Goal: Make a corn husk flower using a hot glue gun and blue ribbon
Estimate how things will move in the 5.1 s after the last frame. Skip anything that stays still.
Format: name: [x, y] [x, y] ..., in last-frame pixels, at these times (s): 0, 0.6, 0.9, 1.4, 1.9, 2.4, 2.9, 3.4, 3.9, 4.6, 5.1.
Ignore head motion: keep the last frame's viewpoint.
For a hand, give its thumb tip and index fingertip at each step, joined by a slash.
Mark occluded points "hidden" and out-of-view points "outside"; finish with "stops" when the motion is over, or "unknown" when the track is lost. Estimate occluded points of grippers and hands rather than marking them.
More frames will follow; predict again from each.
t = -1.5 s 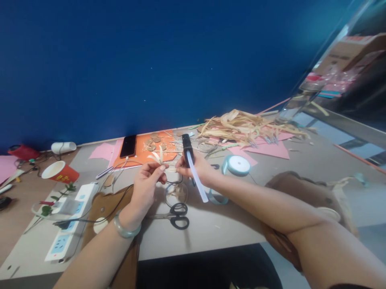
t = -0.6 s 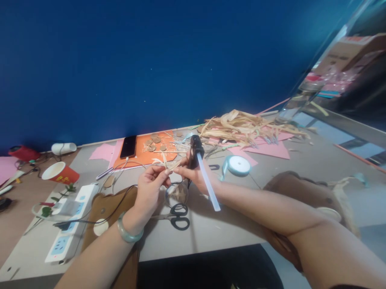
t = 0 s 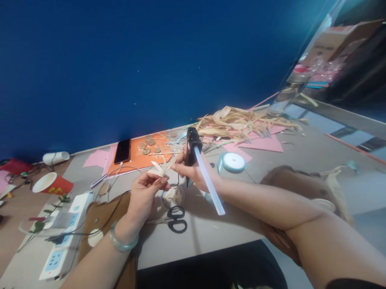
black hot glue gun: [192, 144] [192, 147] [192, 148] [191, 148] [190, 149] [190, 150] [197, 142] [176, 171] [175, 171] [174, 175] [174, 177]
corn husk flower: [163, 170] [163, 173] [164, 173] [163, 173] [162, 175] [162, 177] [155, 172] [141, 165] [143, 169] [143, 173] [143, 173]
left hand: [167, 178]/[161, 180] [170, 179]/[165, 181] [170, 179]/[165, 180] [169, 178]/[164, 180] [168, 180]/[162, 180] [169, 180]/[164, 181] [163, 177]/[160, 177] [149, 166]/[147, 171] [151, 169]/[149, 175] [150, 172]/[145, 175] [151, 172]/[145, 175]
right hand: [170, 166]/[182, 162] [168, 173]/[180, 168] [169, 172]/[181, 169] [168, 173]/[180, 169] [169, 174]/[182, 165] [169, 175]/[182, 168] [174, 155]/[185, 158] [172, 194]/[172, 183] [170, 183]/[178, 185] [170, 188]/[183, 189] [171, 190]/[184, 189]

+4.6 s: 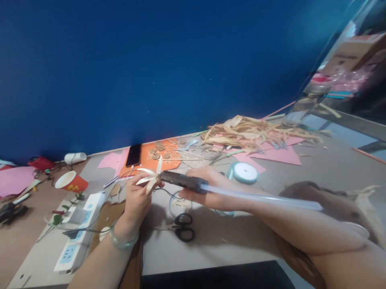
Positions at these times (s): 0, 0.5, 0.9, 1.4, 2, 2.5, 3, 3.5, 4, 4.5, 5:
black hot glue gun: [184, 181] [184, 184] [185, 184] [184, 183] [184, 183] [200, 159] stops
corn husk flower: [154, 177] [154, 178] [154, 178] [154, 178] [153, 178] [166, 185] [172, 189] stops
left hand: [161, 177]/[156, 179] [162, 177]/[156, 180] [163, 177]/[156, 181] [162, 179]/[156, 180] [161, 179]/[156, 179] [176, 185]/[170, 190] [178, 191]/[174, 194] [177, 192]/[175, 192] [177, 191]/[174, 193] [176, 192]/[174, 191] [179, 193]/[174, 190]
right hand: [181, 194]/[193, 196] [181, 196]/[193, 196] [181, 196]/[198, 197] [182, 196]/[193, 197] [182, 195]/[192, 196] [180, 181]/[181, 179] [179, 178]/[183, 182] [180, 179]/[185, 180] [181, 181]/[185, 184] [180, 179]/[185, 182] [179, 178]/[184, 180]

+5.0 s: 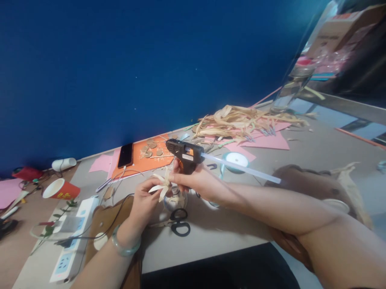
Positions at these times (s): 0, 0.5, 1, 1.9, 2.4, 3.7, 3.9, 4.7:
black hot glue gun: [186, 153] [187, 152] [188, 151] [168, 190] [166, 193] [194, 148] [195, 150] [193, 154]
corn husk flower: [164, 185] [163, 183] [158, 178] [117, 161] [119, 163] [164, 182] [165, 183] [166, 186]
left hand: [171, 190]/[165, 187] [171, 187]/[164, 187] [165, 183]/[162, 185] [130, 165]/[126, 166] [133, 167]/[128, 169] [166, 184]/[165, 186] [167, 186]/[166, 185] [168, 187]/[164, 180]
right hand: [167, 175]/[174, 177] [168, 175]/[172, 175] [170, 171]/[173, 173] [176, 200]/[173, 191] [176, 201]/[173, 191] [172, 167]/[178, 169] [172, 169]/[177, 172] [173, 177]/[176, 176]

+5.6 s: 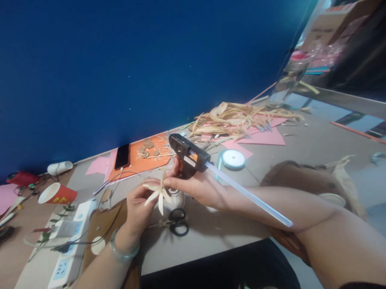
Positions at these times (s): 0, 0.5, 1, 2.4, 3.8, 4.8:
black hot glue gun: [189, 155] [189, 157] [195, 147] [165, 182] stops
corn husk flower: [160, 191] [157, 195] [138, 180] [133, 174] stops
left hand: [162, 190]/[161, 190] [162, 193]/[162, 195] [147, 179]/[147, 182] [140, 175]/[141, 181] [140, 177]/[142, 182] [141, 176]/[143, 183]
right hand: [167, 181]/[172, 187] [168, 183]/[172, 191] [173, 161]/[171, 173] [165, 196]/[163, 192] [164, 196]/[163, 191] [163, 194]/[166, 193]

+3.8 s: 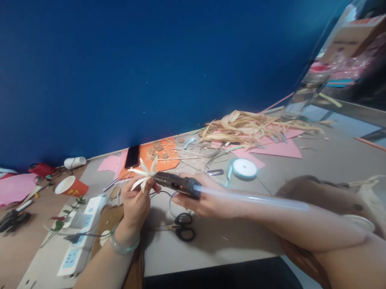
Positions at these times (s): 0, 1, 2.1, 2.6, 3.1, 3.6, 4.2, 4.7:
black hot glue gun: [179, 184] [178, 183] [178, 183] [178, 181] [179, 183] [198, 157] stops
corn husk flower: [147, 173] [147, 174] [147, 173] [147, 173] [148, 173] [159, 182] [170, 188] [171, 188]
left hand: [152, 178]/[153, 183] [153, 177]/[154, 184] [153, 176]/[155, 186] [154, 177]/[157, 187] [152, 177]/[156, 186] [165, 183]/[164, 187] [175, 195]/[172, 194] [172, 192]/[172, 190]
right hand: [176, 198]/[174, 193] [175, 196]/[177, 196] [174, 196]/[179, 200] [174, 195]/[177, 197] [175, 196]/[178, 198] [178, 175]/[181, 178] [176, 180]/[179, 183] [178, 182]/[181, 187]

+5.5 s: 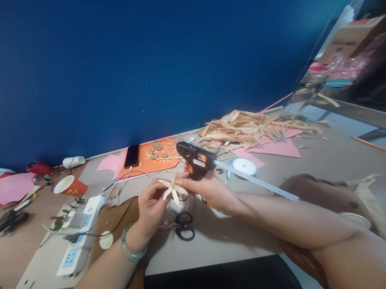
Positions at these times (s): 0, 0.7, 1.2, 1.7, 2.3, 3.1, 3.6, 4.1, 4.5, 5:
black hot glue gun: [196, 158] [196, 159] [196, 159] [196, 159] [196, 158] [214, 137] [187, 153] [192, 140] [184, 152] [181, 161]
corn husk flower: [173, 187] [173, 187] [173, 188] [173, 189] [174, 189] [151, 167] [138, 166] [148, 167] [161, 172] [163, 175]
left hand: [172, 189]/[171, 191] [173, 189]/[174, 189] [172, 191]/[174, 190] [172, 191]/[174, 191] [173, 191]/[173, 189] [158, 172]/[154, 174] [147, 170]/[141, 172] [152, 173]/[150, 175] [163, 178]/[159, 179] [167, 178]/[163, 181]
right hand: [176, 179]/[184, 185] [179, 180]/[185, 188] [179, 182]/[186, 189] [178, 181]/[182, 186] [178, 180]/[180, 185] [192, 148]/[193, 151] [192, 161]/[191, 153] [195, 149]/[192, 140] [191, 160]/[186, 152] [185, 169]/[182, 165]

